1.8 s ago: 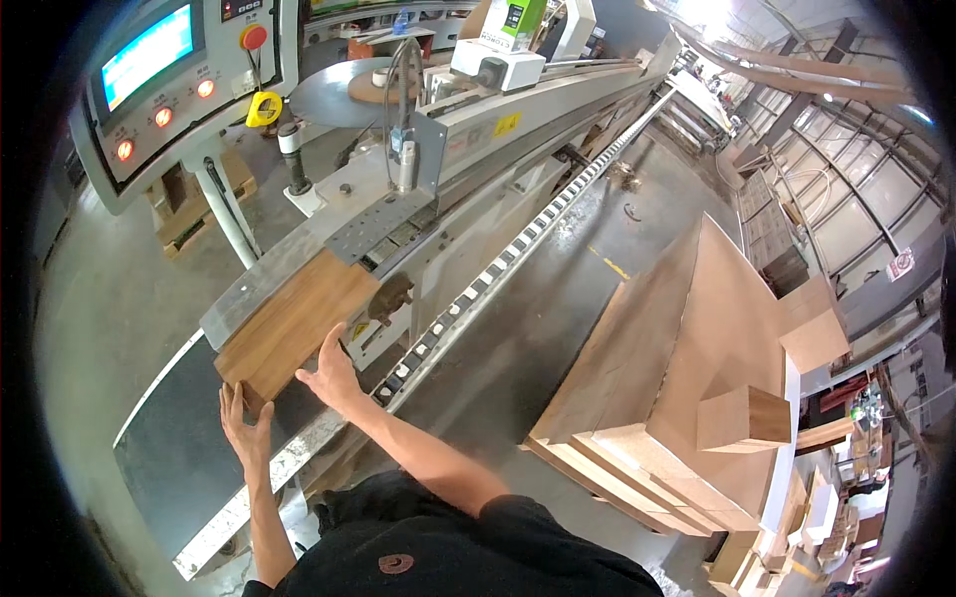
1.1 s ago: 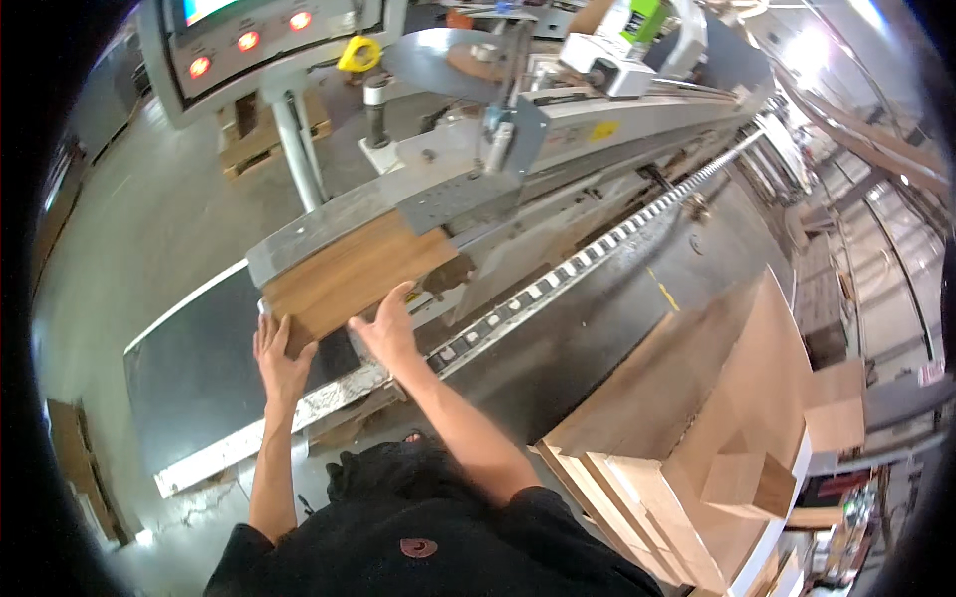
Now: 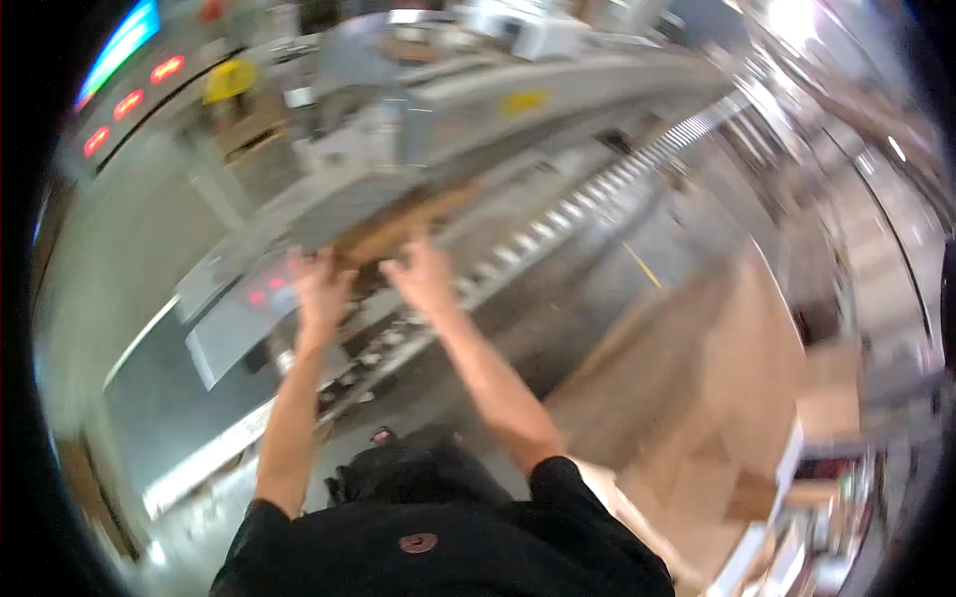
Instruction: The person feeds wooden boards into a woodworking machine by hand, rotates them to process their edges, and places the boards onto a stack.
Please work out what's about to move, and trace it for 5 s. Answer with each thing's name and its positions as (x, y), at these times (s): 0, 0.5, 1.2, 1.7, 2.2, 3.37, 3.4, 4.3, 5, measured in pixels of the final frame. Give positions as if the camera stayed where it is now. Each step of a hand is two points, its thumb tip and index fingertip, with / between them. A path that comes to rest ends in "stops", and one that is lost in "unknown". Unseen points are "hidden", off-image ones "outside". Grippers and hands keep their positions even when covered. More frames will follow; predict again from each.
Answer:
brown wood-grain board: (400, 228) (470, 199) hidden hidden hidden hidden hidden hidden hidden
brown wood-grain board: (751, 497) (758, 492) (729, 499) (519, 394) (266, 370) (231, 324) (234, 322) (227, 326) (225, 316)
left hand: (350, 276)/(330, 247) (409, 290)/(411, 259) (435, 390)/(438, 370) (430, 421)/(429, 391) (218, 391)/(226, 380) (231, 383)/(204, 357) (233, 382)/(206, 355) (231, 381)/(205, 355) (245, 369)/(220, 343)
right hand: (384, 265)/(405, 249) (747, 487)/(755, 486) (713, 519)/(713, 516) (494, 452)/(511, 427) (309, 385)/(352, 337) (264, 352)/(306, 311) (267, 351)/(310, 310) (262, 352)/(308, 311) (281, 337)/(327, 296)

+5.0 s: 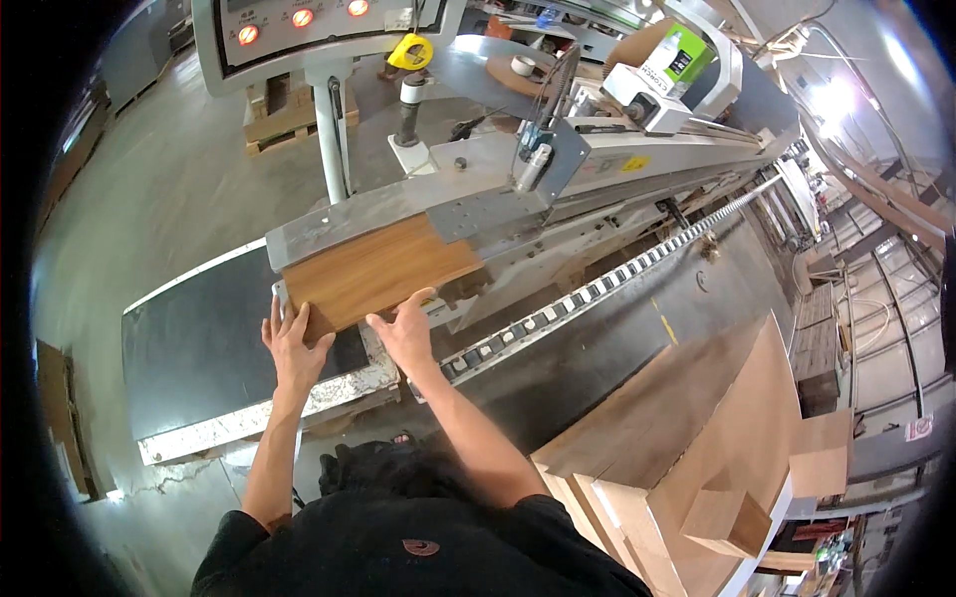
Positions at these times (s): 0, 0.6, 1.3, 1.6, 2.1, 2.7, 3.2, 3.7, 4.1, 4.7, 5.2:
brown wood-grain board: (379, 273) (489, 232) (496, 244) (589, 244) (740, 276) (740, 276) hidden hidden hidden hidden hidden
brown wood-grain board: (750, 525) (750, 525) (750, 525) (750, 525) (746, 533) (730, 524) (574, 372) (389, 339) (362, 282) stops
left hand: (327, 338)/(305, 305) (404, 303)/(385, 271) (445, 284)/(429, 254) (494, 260)/(483, 245) (556, 346)/(558, 333) (562, 400)/(561, 389) (512, 390)/(507, 373) (302, 353)/(308, 341) (284, 291)/(275, 295) (308, 351)/(283, 311) (304, 346)/(282, 308)
right hand: (375, 316)/(433, 288) (448, 282)/(469, 266) (487, 265)/(504, 255) (581, 334)/(596, 311) (758, 546)/(755, 559) (715, 538)/(713, 537) (571, 422)/(578, 407) (427, 363)/(445, 328) (382, 319)/(420, 292) (371, 317)/(427, 288) (370, 320)/(428, 291)

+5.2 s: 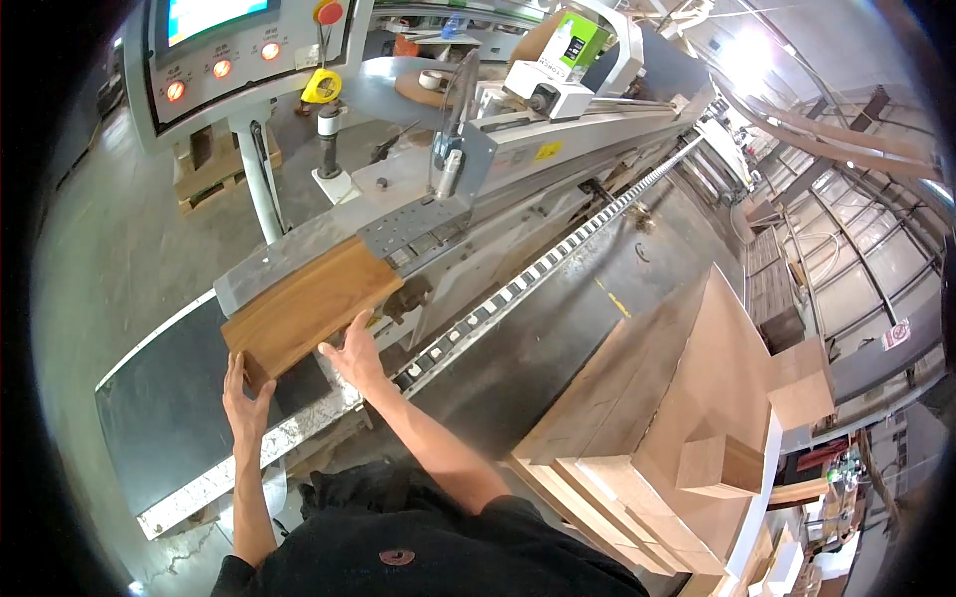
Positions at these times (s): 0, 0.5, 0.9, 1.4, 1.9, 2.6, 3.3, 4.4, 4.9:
brown wood-grain board: (311, 309) (313, 306) (312, 307) (347, 285) (390, 263) (471, 226) (550, 218) (550, 218) hidden
brown wood-grain board: (742, 464) (742, 464) (742, 464) (742, 464) (742, 464) (742, 464) (739, 471) (516, 334) (374, 355)
left hand: (269, 386)/(241, 353) (270, 387)/(244, 356) (272, 387)/(246, 357) (310, 361)/(284, 331) (358, 326)/(336, 296) (414, 264)/(396, 241) (488, 363)/(490, 350) (457, 378)/(454, 362) (305, 398)/(307, 384)
right hand: (325, 348)/(373, 310) (325, 348)/(373, 310) (326, 347)/(375, 308) (364, 319)/(409, 286) (408, 291)/(442, 262) (531, 328)/(547, 306) (727, 475)/(717, 487) (515, 406)/(528, 375) (409, 387)/(439, 349)

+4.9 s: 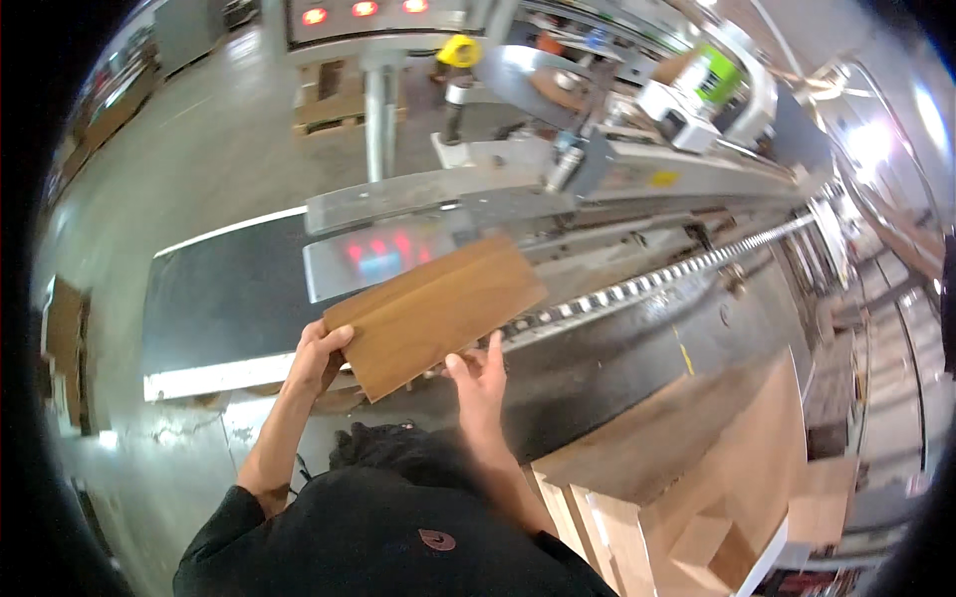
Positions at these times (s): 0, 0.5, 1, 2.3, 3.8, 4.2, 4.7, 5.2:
brown wood-grain board: (433, 315) (387, 265) (386, 256) (398, 255) (556, 228) (614, 228) (614, 228) hidden
brown wood-grain board: (730, 557) (730, 557) (730, 557) (730, 557) (730, 557) (730, 557) (730, 558) (680, 474)
left hand: (351, 330)/(360, 320) (313, 271)/(311, 280) (324, 316)/(307, 272) (333, 308)/(321, 276) (494, 253)/(488, 225) (521, 319)/(524, 306) (530, 382)/(536, 371) (580, 430)/(582, 421)
right hand: (455, 356)/(497, 332) (390, 309)/(428, 284) (356, 301)/(419, 280) (374, 297)/(434, 277) (569, 305)/(594, 287) (733, 531)/(740, 541) (711, 565)/(703, 569) (645, 504)/(643, 503)

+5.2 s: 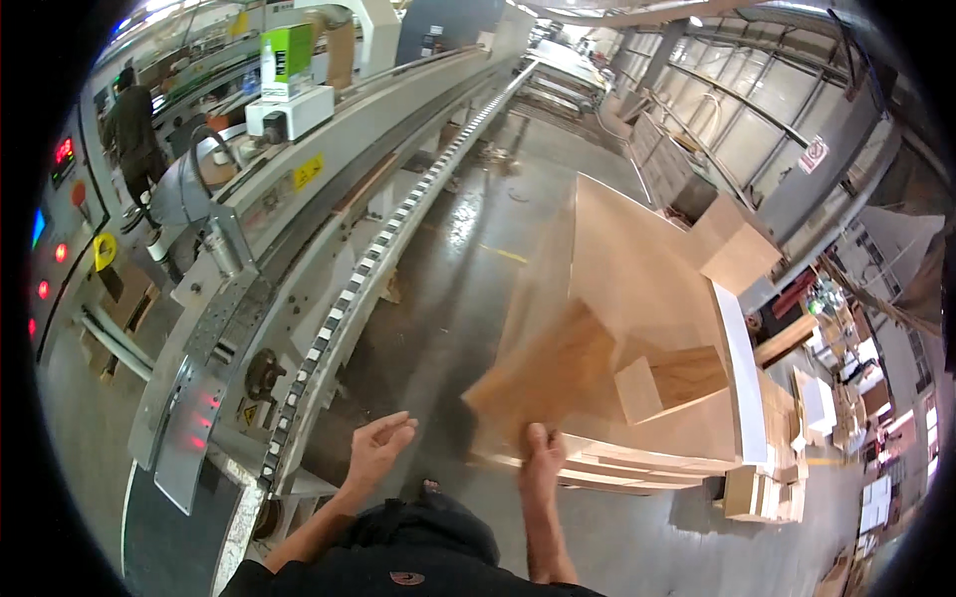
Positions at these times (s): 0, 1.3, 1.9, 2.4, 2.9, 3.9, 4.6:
brown wood-grain board: (541, 376) (189, 450) (185, 440) (183, 437) (183, 436) (208, 377) (269, 292)
left hand: (409, 431)/(408, 420) (167, 494)/(171, 502) (205, 517)/(179, 505) (203, 513)/(179, 502) (204, 513)/(179, 503) (224, 445)/(200, 434) (250, 354)/(233, 342)
right hand: (537, 427)/(537, 427) (222, 470)/(230, 422) (214, 475)/(228, 423) (216, 473)/(229, 421) (216, 474)/(229, 421) (239, 406)/(259, 356) (299, 355)/(302, 319)

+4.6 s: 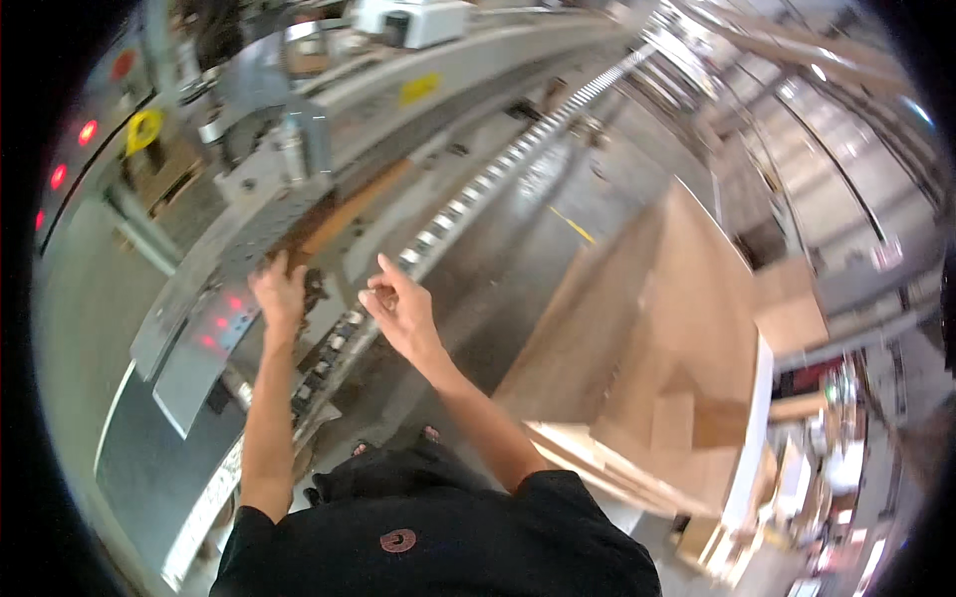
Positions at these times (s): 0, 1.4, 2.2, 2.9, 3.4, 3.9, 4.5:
brown wood-grain board: (347, 212) (467, 132) hidden hidden hidden hidden hidden
brown wood-grain board: (720, 421) (581, 373) (224, 387) (207, 349) stops
left hand: (302, 270)/(285, 252) (455, 418)/(451, 391) (187, 440)/(195, 429) (199, 426)/(172, 405) stops
right hand: (366, 296)/(380, 257) (562, 425)/(569, 425) (255, 406)/(280, 354) (225, 395)/(253, 349) stops

